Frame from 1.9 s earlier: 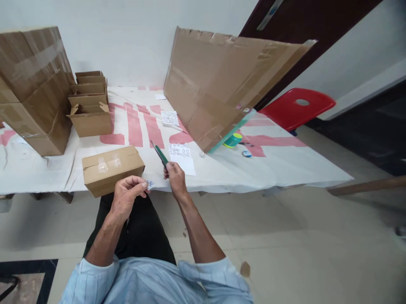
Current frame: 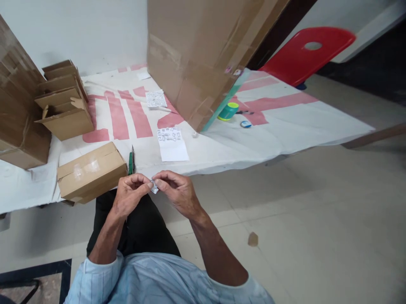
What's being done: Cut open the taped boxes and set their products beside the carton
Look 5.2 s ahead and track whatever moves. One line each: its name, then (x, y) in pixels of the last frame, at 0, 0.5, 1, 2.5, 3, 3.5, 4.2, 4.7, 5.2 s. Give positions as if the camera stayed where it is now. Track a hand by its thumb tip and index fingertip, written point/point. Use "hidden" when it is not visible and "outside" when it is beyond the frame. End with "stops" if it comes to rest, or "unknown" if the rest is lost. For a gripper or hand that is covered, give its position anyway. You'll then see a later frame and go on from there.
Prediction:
scrap of clear tape: (154, 187) (148, 187) (148, 188) (158, 178) (177, 160) hidden hidden hidden hidden
left hand: (157, 182)/(151, 189) (152, 188)/(145, 187) (147, 182)/(145, 187) (159, 174)/(157, 182) (155, 164)/(155, 172) (162, 167)/(162, 174) stops
right hand: (154, 181)/(154, 187) (150, 189)/(153, 195) (152, 185)/(153, 190) (161, 177)/(160, 184) (180, 159)/(178, 164) (187, 136)/(188, 139) (185, 138)/(185, 139) stops

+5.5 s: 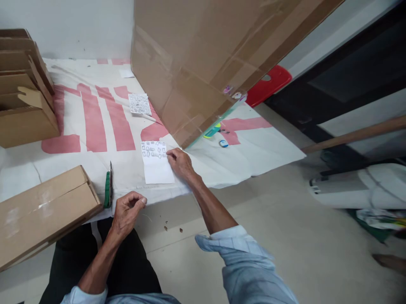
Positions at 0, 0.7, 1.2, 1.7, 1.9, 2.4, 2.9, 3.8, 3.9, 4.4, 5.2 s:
small crumpled tape ball: (180, 149) (180, 149) (180, 149) (180, 149) (179, 146) (173, 163) (162, 192) outside outside outside outside
left hand: (146, 198)/(144, 206) (143, 199)/(143, 201) (146, 200)/(144, 199) (147, 201)/(146, 202) (147, 201)/(146, 202) (146, 202)/(146, 203) (150, 206)/(147, 200) (124, 275)/(119, 269) (126, 279)/(120, 271) outside/(128, 288) outside/(131, 290)
right hand: (169, 157)/(166, 156) (140, 198)/(140, 199) (179, 164)/(177, 167) (179, 149)/(177, 149) (180, 150)/(177, 151) (175, 149)/(173, 152) (165, 186)/(164, 188) (118, 284)/(122, 268) (120, 287)/(123, 270) outside/(130, 281) (118, 300)/(123, 279)

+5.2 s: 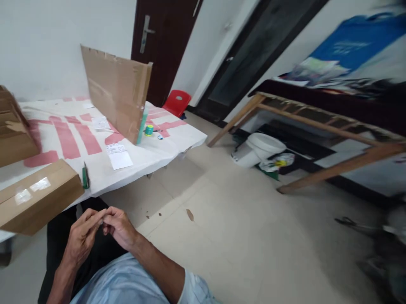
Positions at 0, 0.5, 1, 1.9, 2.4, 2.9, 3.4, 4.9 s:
small crumpled tape ball: (106, 222) (106, 221) (102, 224) (108, 220) (106, 228) (105, 230) (106, 231) hidden
left hand: (101, 220)/(108, 211) (106, 220)/(110, 220) (100, 221)/(105, 230) (105, 222)/(105, 237) (111, 230)/(106, 235) (107, 231)/(106, 235) (111, 232)/(109, 236) (111, 226)/(114, 218)
right hand: (102, 217)/(106, 219) (110, 218)/(108, 226) (102, 229)/(96, 224) (107, 216)/(111, 229) (103, 223)/(108, 236) (101, 229)/(108, 237) (105, 228)/(108, 238) (132, 164)/(130, 158)

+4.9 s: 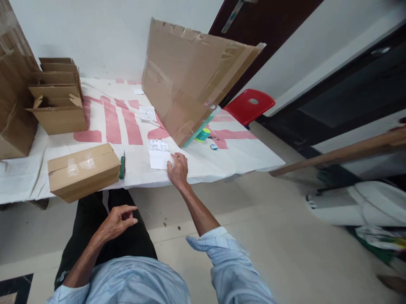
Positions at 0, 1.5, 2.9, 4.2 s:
green utility knife: (122, 166) (122, 166) (122, 166) (99, 181)
small taped cardboard box: (84, 171) (84, 171) (97, 175) (88, 191)
left hand: (136, 221)/(139, 212) (123, 216)/(126, 209) (86, 206)/(61, 177) (75, 217)/(65, 195)
right hand: (170, 162)/(169, 155) (149, 173)/(145, 168) (130, 163)/(130, 169) (102, 181)/(104, 178)

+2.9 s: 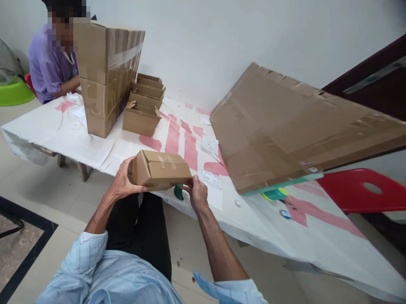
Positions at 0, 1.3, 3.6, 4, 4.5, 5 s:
green utility knife: (179, 193) (176, 174) (196, 172) (197, 172) (197, 188) (197, 188)
small taped cardboard box: (160, 170) (155, 178) (156, 179) (157, 179) (161, 172) (161, 170)
left hand: (146, 189)/(136, 157) (136, 192)/(135, 171) (134, 192)/(136, 169) (134, 189)/(137, 160) (137, 179)/(140, 143) (138, 179)/(141, 142)
right hand: (192, 174)/(185, 179) (178, 176)/(174, 175) (195, 170)/(195, 171) (195, 173)/(192, 171) (192, 162)/(189, 157) (176, 173)/(177, 168)

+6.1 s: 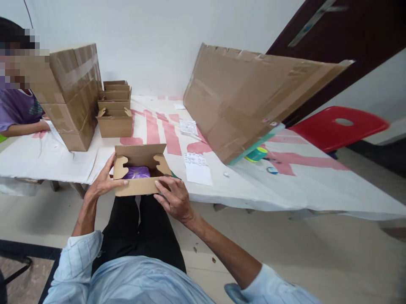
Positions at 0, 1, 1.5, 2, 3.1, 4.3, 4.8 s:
purple product packet: (137, 172) (137, 172) (137, 172) (137, 174) (141, 167) (136, 125) (134, 132)
left hand: (128, 181)/(117, 149) (127, 183)/(119, 151) (128, 184)/(119, 152) (128, 184)/(120, 153) (130, 182)/(121, 152) (131, 122)/(128, 125) (128, 125)/(123, 139)
right hand: (157, 192)/(152, 184) (163, 164)/(163, 163) (149, 175)/(148, 171) (147, 176)/(145, 173) (151, 153)/(152, 159) unknown

